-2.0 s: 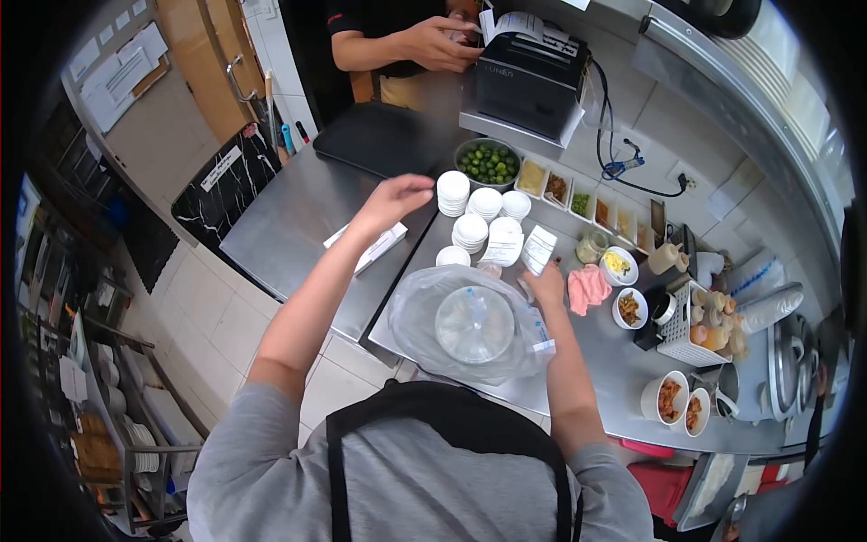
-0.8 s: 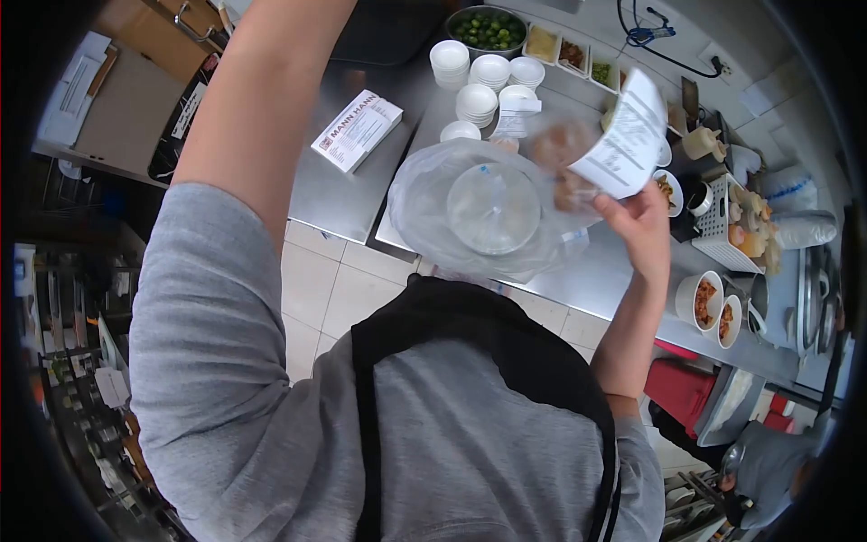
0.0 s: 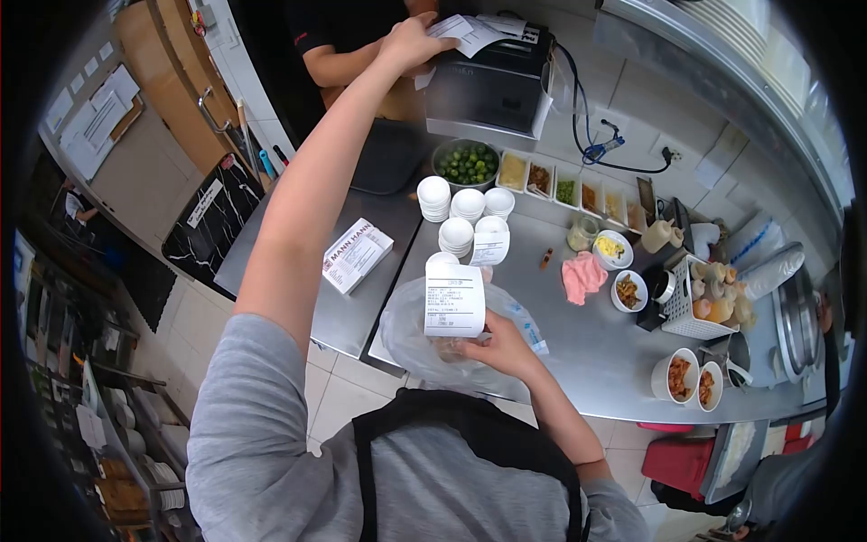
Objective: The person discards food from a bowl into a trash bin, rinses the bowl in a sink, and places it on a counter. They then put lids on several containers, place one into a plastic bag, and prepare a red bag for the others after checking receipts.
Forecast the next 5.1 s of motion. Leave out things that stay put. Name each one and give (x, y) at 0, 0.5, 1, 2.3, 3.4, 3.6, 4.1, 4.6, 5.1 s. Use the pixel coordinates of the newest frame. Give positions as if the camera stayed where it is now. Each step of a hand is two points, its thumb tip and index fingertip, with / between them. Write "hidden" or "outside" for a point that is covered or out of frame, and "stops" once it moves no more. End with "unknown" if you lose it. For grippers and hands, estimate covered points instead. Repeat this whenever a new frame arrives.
translucent plastic takeout bag with container: (454, 346) (454, 346) (454, 346) (441, 330) (443, 336) (443, 341) (348, 333) (261, 283) (248, 253)
small sauce bag with attached receipt: (454, 308) (466, 308) (464, 319) (403, 326) (409, 333) (410, 337) (312, 328) (230, 271) hidden
white printed order receipt: (463, 33) (481, 24) (626, 199) (527, 229) stops
left hand: (449, 35)/(434, 8) (451, 9)/(451, 1) (613, 193)/(624, 185) (366, 316)/(364, 302) (374, 339)/(372, 334) (368, 345)/(368, 340) (270, 315)/(267, 306) (209, 255)/(208, 248) (234, 220)/(238, 217)
right hand: (459, 345)/(459, 311) (474, 342)/(473, 311) (475, 353)/(471, 321) (399, 340)/(392, 312) (533, 300)/(527, 295) (513, 335)/(506, 319) (399, 323)/(397, 308) (288, 278)/(293, 264) (296, 261)/(298, 247)

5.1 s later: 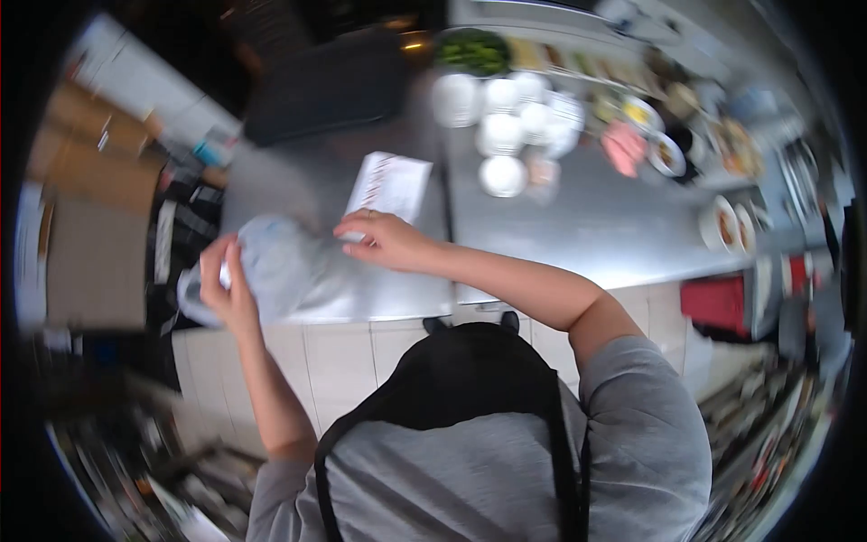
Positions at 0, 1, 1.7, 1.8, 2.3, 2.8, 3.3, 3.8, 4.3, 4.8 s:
white printed order receipt: (563, 109) (563, 109) (563, 109) (563, 109) (563, 109) (566, 111) (729, 157) (753, 169) (748, 147) (733, 132)
white printed order receipt: hidden hidden hidden hidden hidden hidden hidden (740, 193) (740, 193) (688, 165)
white printed order receipt: hidden hidden hidden hidden hidden hidden hidden hidden (699, 137) (725, 150)
white paper bowl of fried chicken: (721, 224) (719, 228) (639, 220) (631, 216) (624, 213) stops
white paper bowl of fried chicken: (744, 228) (742, 236) (680, 221) (673, 211) (665, 205) stops
left hand: (232, 242)/(233, 234) (601, 224)/(594, 225) (484, 191)/(477, 195) (491, 184)/(481, 187) (577, 127)/(570, 123) (558, 99)/(544, 84) (741, 142)/(739, 128) (723, 168)/(736, 163) (713, 140)/(692, 129) (745, 145)/(723, 121)
right hand: (349, 245)/(339, 225) (732, 237)/(737, 237) (673, 215)/(675, 214) (672, 210)/(672, 206) (792, 147)/(790, 135) (795, 168)/(794, 157) (742, 156)/(732, 114) (767, 175)/(760, 133) (758, 164)/(757, 137) (719, 173)/(716, 142)

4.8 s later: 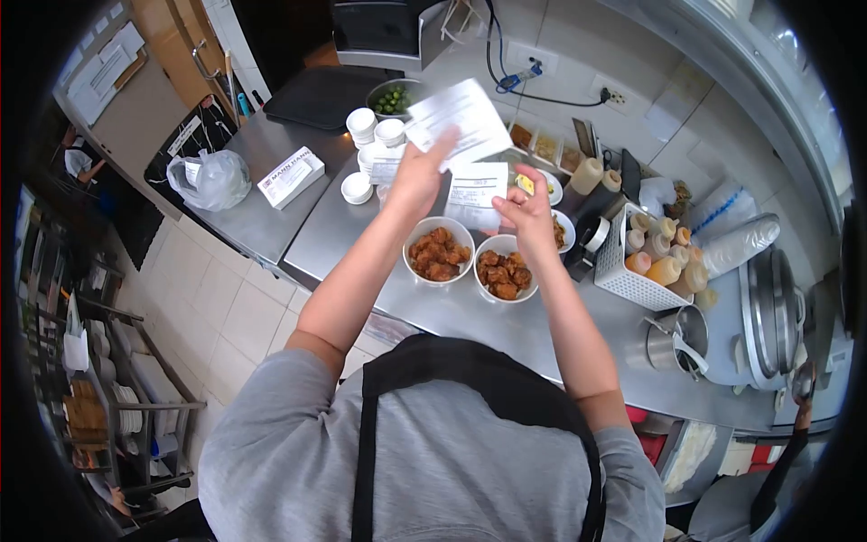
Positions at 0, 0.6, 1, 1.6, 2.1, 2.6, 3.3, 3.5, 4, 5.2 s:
white printed order receipt: (462, 122) (334, 155) (454, 192) (648, 517) outside hidden hidden hidden hidden hidden
white printed order receipt: (477, 195) outside outside stops
white printed order receipt: (423, 133) hidden hidden outside hidden hidden hidden hidden outside (85, 366)
left hand: (452, 125)/(453, 113) (325, 154)/(330, 142) (450, 197)/(457, 188) (661, 511)/(654, 516) outside unknown
right hand: (497, 198)/(514, 168) outside (578, 189)/(581, 185) outside outside unknown

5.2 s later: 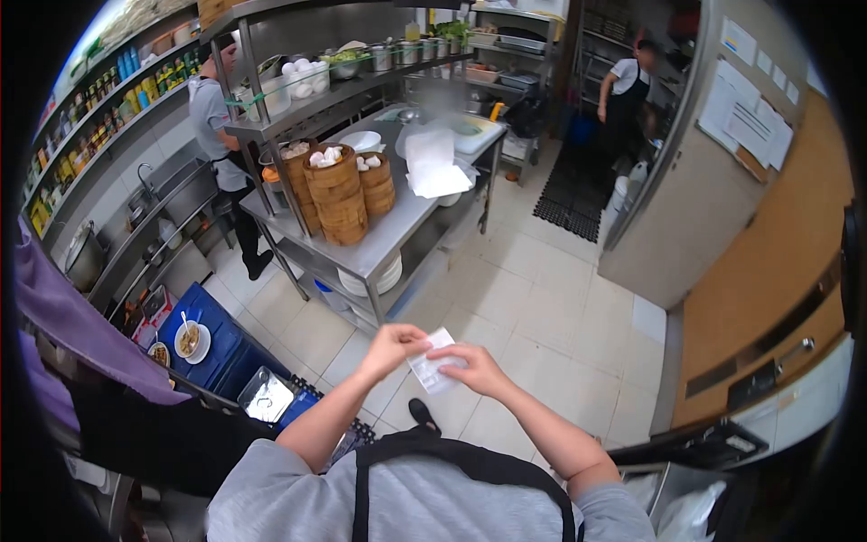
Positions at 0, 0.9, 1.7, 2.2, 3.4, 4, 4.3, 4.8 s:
white printed order receipt: (436, 360) (426, 19) hidden hidden hidden hidden hidden hidden
left hand: (427, 342)/(429, 337) (352, 179)/(349, 181) (401, 263)/(393, 271) (567, 505)/(560, 511) unknown
right hand: (441, 363)/(434, 358) (431, 28)/(428, 21) (351, 66)/(346, 57) (458, 510)/(445, 526) unknown

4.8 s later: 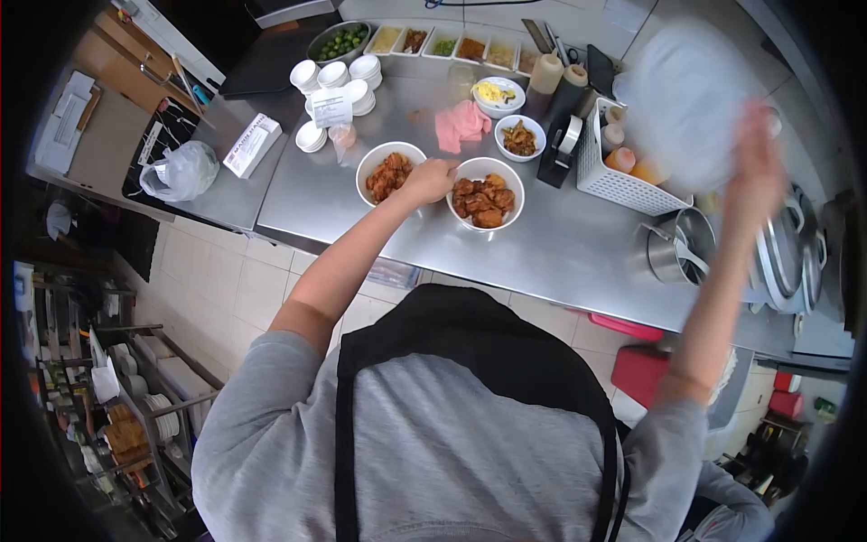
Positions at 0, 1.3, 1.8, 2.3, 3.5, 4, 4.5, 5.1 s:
white paper bowl of fried chicken: (485, 195) (502, 214) stops
clear round plastic lid: (691, 106) (502, 212) stops
left hand: (455, 166)/(459, 165) (496, 170)/(489, 162) (360, 141)/(360, 133) (321, 171)/(324, 168) (374, 150)/(375, 161) (562, 168)/(563, 172) (555, 174)/(550, 167) (497, 182)/(496, 184)
right hand: (747, 119)/(753, 103) (532, 179)/(533, 191) unknown

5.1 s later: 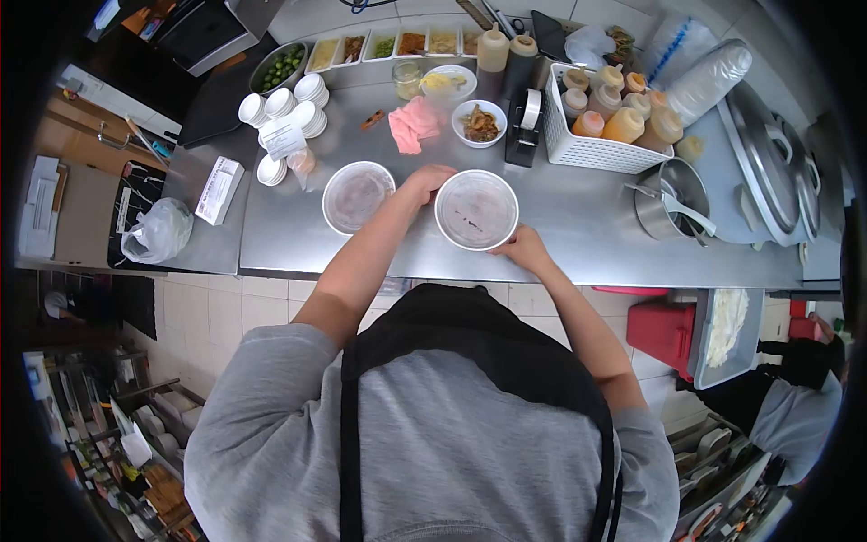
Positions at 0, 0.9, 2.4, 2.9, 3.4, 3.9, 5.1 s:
white paper bowl of fried chicken: (359, 199) (359, 199) (378, 205) (365, 205) (341, 197) (325, 201) (325, 201)
clear round plastic lid: (359, 198) (359, 198) (375, 204) (361, 205) (336, 195) (318, 199) (318, 199)
pink cloth: (415, 123) (415, 123) (415, 123) (415, 123) (406, 130) (337, 161) hidden
left hand: (464, 175)/(463, 177) (524, 142)/(527, 147) (356, 182)/(359, 180) (320, 191)/(327, 189) (308, 218)/(304, 207) (272, 271)/(273, 265) (392, 399)/(393, 400)
right hand: (489, 246)/(498, 242) (533, 193)/(525, 190) (386, 232)/(399, 223) (388, 232)/(396, 229) (404, 124)/(408, 124) (316, 146)/(317, 135) (342, 297)/(346, 295)

